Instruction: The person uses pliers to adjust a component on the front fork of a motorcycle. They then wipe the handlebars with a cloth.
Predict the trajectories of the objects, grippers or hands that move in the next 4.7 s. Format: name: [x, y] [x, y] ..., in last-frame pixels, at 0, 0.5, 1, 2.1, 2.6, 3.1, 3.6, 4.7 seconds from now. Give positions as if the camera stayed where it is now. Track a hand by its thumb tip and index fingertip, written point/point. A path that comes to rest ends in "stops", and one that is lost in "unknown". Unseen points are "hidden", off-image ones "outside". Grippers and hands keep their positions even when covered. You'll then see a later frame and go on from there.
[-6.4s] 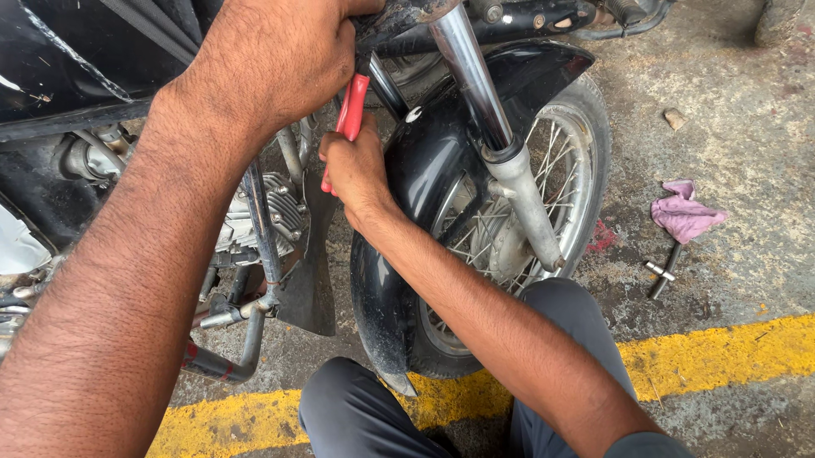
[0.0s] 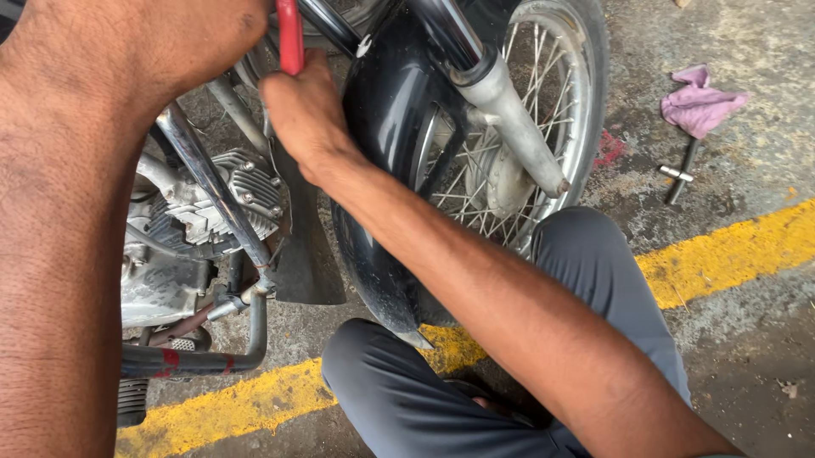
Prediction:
red-handled pliers: [290, 38] [280, 48] [279, 51] [296, 54] [311, 129] [282, 39] [282, 39] [283, 47]
right hand: [269, 90]/[280, 67] [256, 93]/[261, 56] [252, 83]/[252, 56] [276, 93]/[266, 47] [284, 58]/[272, 57] [258, 62]/[262, 52] [254, 77]/[258, 78] [249, 78]/[268, 66]

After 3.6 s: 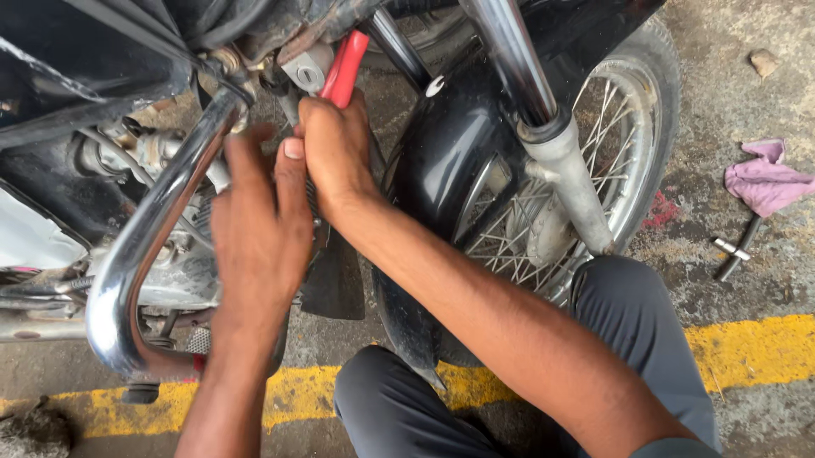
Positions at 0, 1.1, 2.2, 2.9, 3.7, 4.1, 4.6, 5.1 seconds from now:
red-handled pliers: [341, 76] [340, 84] [340, 80] [352, 88] [378, 69] [377, 72] [368, 76] [367, 80]
left hand: [292, 142]/[276, 132] [363, 159]/[290, 124] [304, 144]/[297, 130] [332, 161]/[337, 139] [380, 173]/[401, 161] [379, 174]/[401, 164] [370, 170]/[390, 172] [324, 94]/[360, 112]
right hand: [306, 110]/[311, 110] [303, 107]/[323, 95] [308, 114]/[313, 90] [326, 111]/[329, 105] [362, 108]/[365, 112] [356, 110]/[368, 129] [330, 126]/[351, 131] [338, 127]/[340, 114]

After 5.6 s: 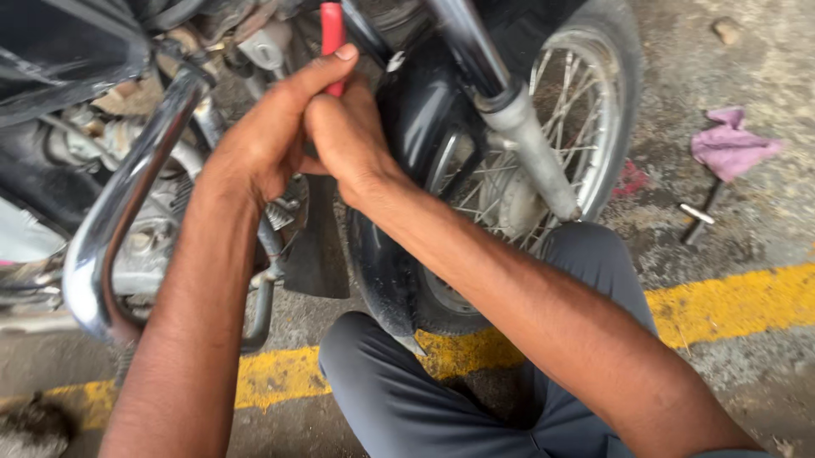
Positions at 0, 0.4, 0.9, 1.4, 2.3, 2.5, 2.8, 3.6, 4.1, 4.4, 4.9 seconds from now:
red-handled pliers: [332, 45] [332, 49] [320, 58] [325, 50] [327, 49] [331, 52] [331, 73] [333, 55] [329, 60] [327, 56] [321, 67]
left hand: [344, 56]/[360, 84] [345, 60]/[345, 110] [353, 82]/[321, 74] [347, 65]/[288, 59] [353, 64]/[295, 46] [339, 57]/[317, 56] [319, 57]/[339, 81] [329, 89]/[309, 74] [336, 92]/[316, 69] [340, 96]/[303, 71] [318, 60]/[311, 65]
right hand: [314, 103]/[306, 84] [313, 107]/[307, 82] [310, 98]/[285, 83] [321, 71]/[298, 74] [316, 73]/[279, 59] [325, 79]/[310, 77] [311, 73]/[308, 74] [306, 87]/[316, 65] [305, 93]/[312, 61] [302, 94]/[305, 58] [296, 86]/[302, 56]

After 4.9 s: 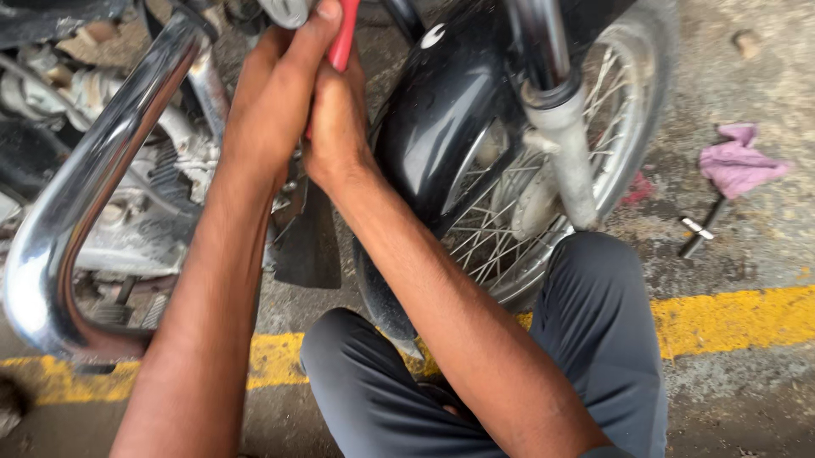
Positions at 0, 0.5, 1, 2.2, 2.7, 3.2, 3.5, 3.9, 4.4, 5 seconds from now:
red-handled pliers: [340, 36] [334, 33] [326, 59] [554, 199] [537, 175] [573, 168] [597, 164] outside outside [719, 145]
pink cloth: [740, 163] [740, 163] [740, 163] [740, 163] [740, 163] [758, 138] [801, 123] outside [782, 25] [688, 31]
metal socket wrench: [704, 224] [704, 224] [704, 224] [704, 224] [704, 224] [724, 197] [777, 184] [812, 191] outside outside
left hand: [343, 26]/[329, 32] [328, 8]/[318, 4] [320, 22]/[323, 46] [597, 142]/[609, 159] [554, 184]/[564, 195] unknown
right hand: [308, 55]/[315, 19] [304, 47]/[284, 37] [291, 87]/[288, 57] [681, 204]/[679, 189] [709, 187]/[752, 169] [740, 145]/[751, 148] [762, 146]/[746, 156] outside outside outside

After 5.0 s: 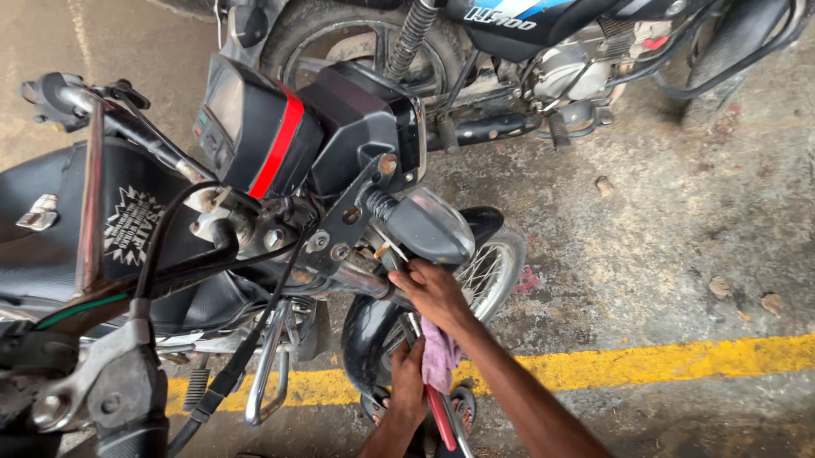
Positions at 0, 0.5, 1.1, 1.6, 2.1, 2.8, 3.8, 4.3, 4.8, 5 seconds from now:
red-handled pliers: [434, 397] [483, 359] [486, 366] [492, 397] [538, 304] [557, 366] [646, 400] outside outside outside
pink cloth: [438, 355] [483, 293] [471, 341] [467, 360] [498, 291] [507, 353] [591, 372] outside outside outside
metal socket wrench: [453, 417] [509, 373] [520, 383] [520, 406] [553, 296] [573, 343] [569, 407] outside outside outside
left hand: [421, 338]/[430, 331] [460, 300]/[462, 295] [451, 319]/[453, 320] [452, 357]/[459, 354] [483, 293]/[483, 284] [502, 368]/[500, 356] [596, 396]/[589, 385] outside outside outside
right hand: [394, 276]/[402, 282] [426, 263]/[419, 256] [435, 269]/[425, 256] [435, 281]/[422, 268] [470, 256]/[461, 260] [409, 253]/[422, 261] [693, 403]/[665, 392] outside outside outside

